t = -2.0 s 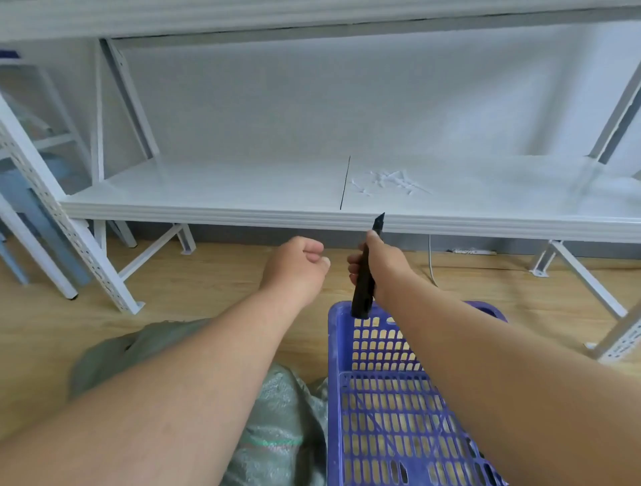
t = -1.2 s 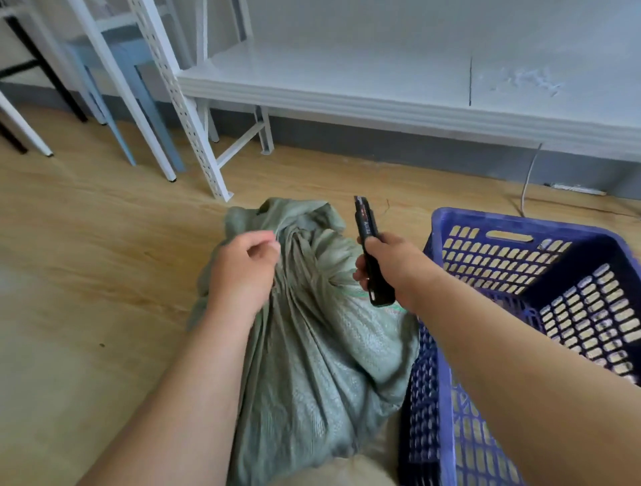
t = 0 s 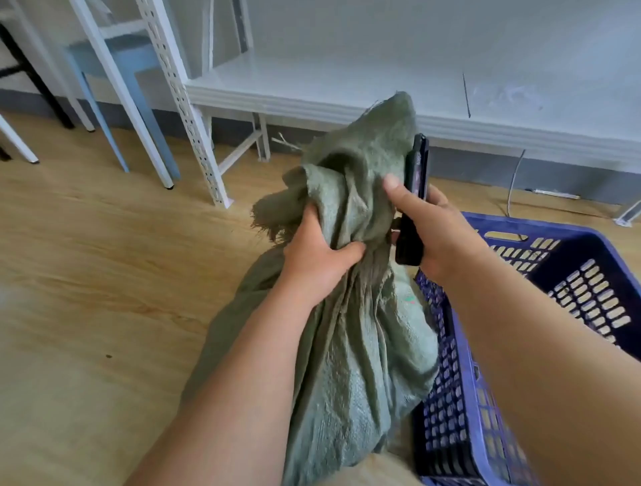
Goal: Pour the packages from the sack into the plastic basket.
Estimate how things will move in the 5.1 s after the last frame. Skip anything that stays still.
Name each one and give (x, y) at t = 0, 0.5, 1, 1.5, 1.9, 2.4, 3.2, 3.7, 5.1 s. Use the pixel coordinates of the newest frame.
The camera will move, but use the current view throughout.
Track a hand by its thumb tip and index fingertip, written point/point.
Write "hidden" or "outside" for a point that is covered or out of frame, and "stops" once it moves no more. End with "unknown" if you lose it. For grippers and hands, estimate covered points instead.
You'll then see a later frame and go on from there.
black utility knife: (414, 200) (401, 282) (415, 126) (455, 148) outside (579, 304) (488, 324) (478, 251) (501, 281)
green woven sack: (340, 321) (338, 323) (299, 250) (362, 256) (385, 243) (383, 259) (386, 307) (380, 315) (394, 275)
left hand: (371, 242)/(333, 194) (352, 202)/(320, 186) (266, 73)/(231, 49) (399, 161)/(380, 100) (551, 259)/(563, 245) (560, 319)/(544, 289) (401, 249)/(427, 239) (373, 236)/(383, 236) (311, 244)/(312, 243)
right hand: (384, 178)/(389, 191) (362, 289)/(380, 288) (389, 139)/(397, 132) (430, 127)/(431, 131) outside (554, 295)/(561, 292) (472, 320)/(473, 318) (459, 256)/(458, 242) (470, 280)/(474, 279)

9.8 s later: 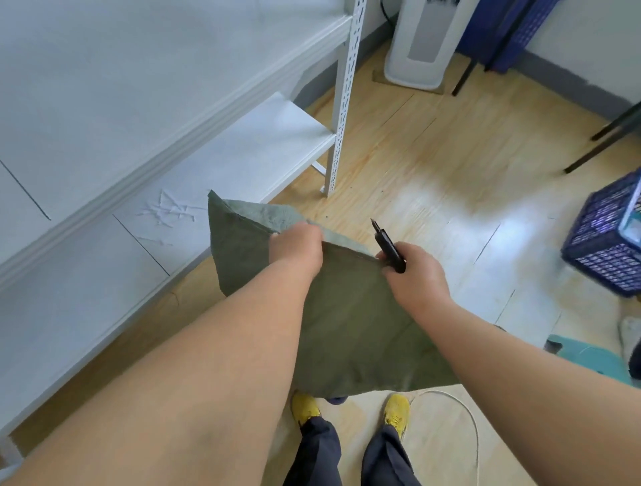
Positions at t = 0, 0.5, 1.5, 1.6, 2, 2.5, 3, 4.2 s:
black utility knife: (395, 257) (413, 228) (390, 243) (388, 241) (378, 247) (354, 248) (365, 259) (382, 208)
green woven sack: (346, 306) (344, 288) (321, 303) (320, 301) (317, 301) (318, 310) (335, 330) (356, 294)
left hand: (301, 240)/(314, 246) (318, 170)/(320, 173) (256, 274)/(268, 243) (256, 271)/(268, 263) (232, 248)/(251, 238) (301, 231)/(307, 219) (352, 284)/(351, 275) (271, 233)/(286, 232)
right hand: (392, 265)/(378, 255) (400, 234)/(400, 231) (364, 237)/(365, 232) (364, 237)/(366, 234) (359, 250)/(359, 250) (329, 257)/(329, 249) (333, 270)/(334, 270) (350, 205)/(345, 209)

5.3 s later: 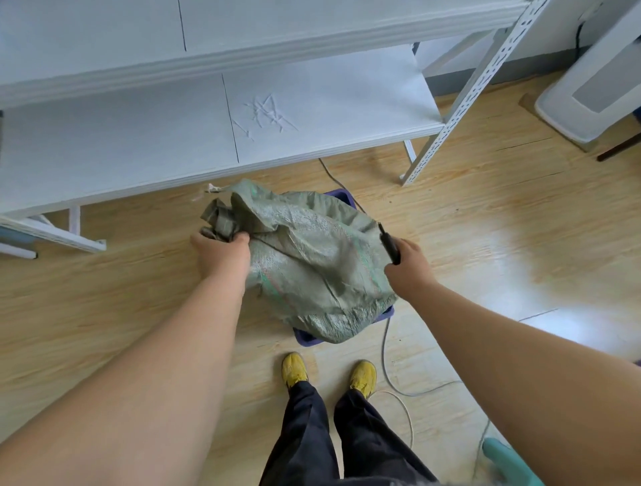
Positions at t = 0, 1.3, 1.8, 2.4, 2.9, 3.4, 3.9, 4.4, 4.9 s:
black utility knife: (392, 251) (361, 232) (386, 221) (385, 223) (407, 216) (426, 236) (354, 218) (358, 252) (375, 255)
green woven sack: (316, 261) (317, 221) (329, 224) (329, 220) (313, 242) (288, 250) (320, 266) (320, 253) (335, 260)
left hand: (241, 231)/(216, 234) (353, 278)/(306, 250) (318, 236)/(305, 242) (364, 245)/(320, 243) (281, 264)/(266, 268) (247, 279)/(228, 278) (274, 286)/(276, 285) (314, 214)/(265, 239) (316, 269)/(310, 261)
right hand: (393, 267)/(384, 237) (331, 217)/(341, 227) (359, 212)/(360, 204) (364, 224)/(369, 222) (385, 219)/(382, 216) (410, 241)/(405, 234) (350, 235)/(334, 209) (333, 251)/(344, 255) (344, 235)/(353, 252)

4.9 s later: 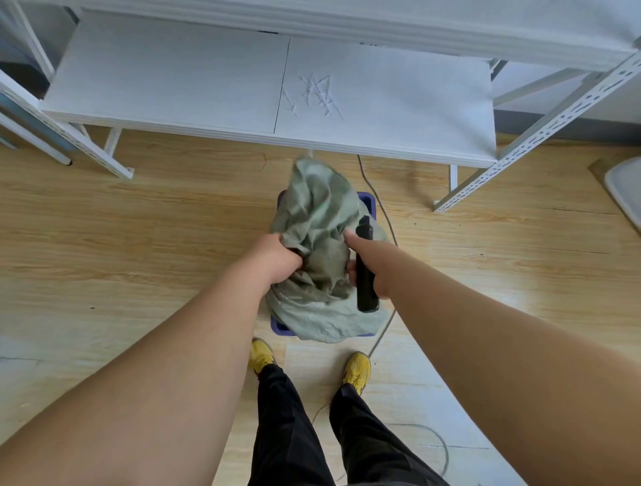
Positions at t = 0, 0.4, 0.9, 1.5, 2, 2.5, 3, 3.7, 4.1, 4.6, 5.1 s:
black utility knife: (366, 265) (381, 270) (438, 287) (438, 286) (424, 268) (404, 273) (408, 260) (406, 278) (401, 270) (415, 270) (409, 272)
green woven sack: (322, 256) (333, 245) (390, 238) (408, 232) (389, 221) (371, 218) (373, 219) (381, 236) (381, 239) (388, 237) (380, 229)
left hand: (300, 257)/(298, 248) (352, 212)/(335, 223) (330, 249)/(342, 208) (380, 211)/(382, 198) (379, 210)/(379, 205) (358, 224)/(352, 210) (373, 284)/(355, 249) (373, 280)/(349, 243) (359, 270)/(337, 224) (354, 257)/(337, 211) (373, 254)/(328, 183)
right hand: (340, 233)/(345, 254) (330, 223)/(336, 256) (414, 237)/(414, 250) (436, 234)/(427, 239) (412, 209)/(404, 236) (395, 226)/(396, 233) (401, 208)/(402, 215) (393, 228)/(388, 233) (388, 215)/(379, 218) (398, 195)/(399, 208) (372, 182)/(375, 202)

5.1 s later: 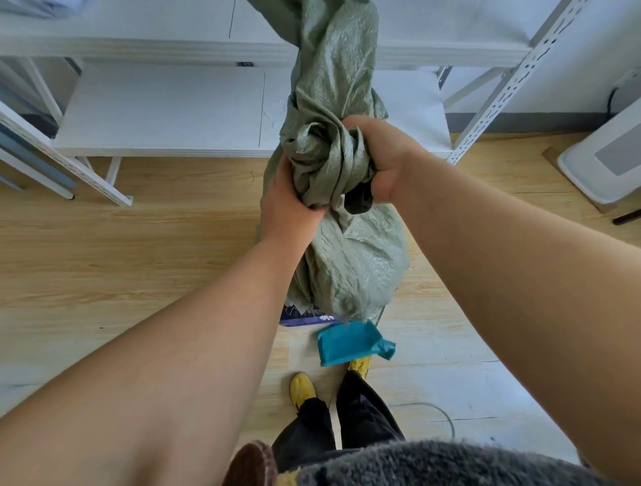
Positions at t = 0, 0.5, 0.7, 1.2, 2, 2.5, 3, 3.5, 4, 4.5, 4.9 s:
black utility knife: (360, 197) (370, 161) (380, 133) (398, 85) (427, 2) outside outside (349, 93) (362, 1) (347, 50) (359, 71)
green woven sack: (339, 175) (343, 141) (350, 117) (357, 97) (372, 78) (368, 43) (323, 2) (316, 8) outside outside outside
left hand: (338, 198)/(301, 153) (346, 162)/(306, 112) (352, 137)/(309, 80) (366, 110)/(320, 39) (379, 81)/(331, 18) (352, 13)/outside (268, 13)/(274, 0) outside (316, 48)/(239, 13) (253, 66)/(239, 44) (226, 47)/(226, 38)
right hand: (327, 140)/(328, 146) (339, 90)/(341, 96) (347, 50)/(347, 57) outside outside outside outside outside/(322, 24) outside outside outside

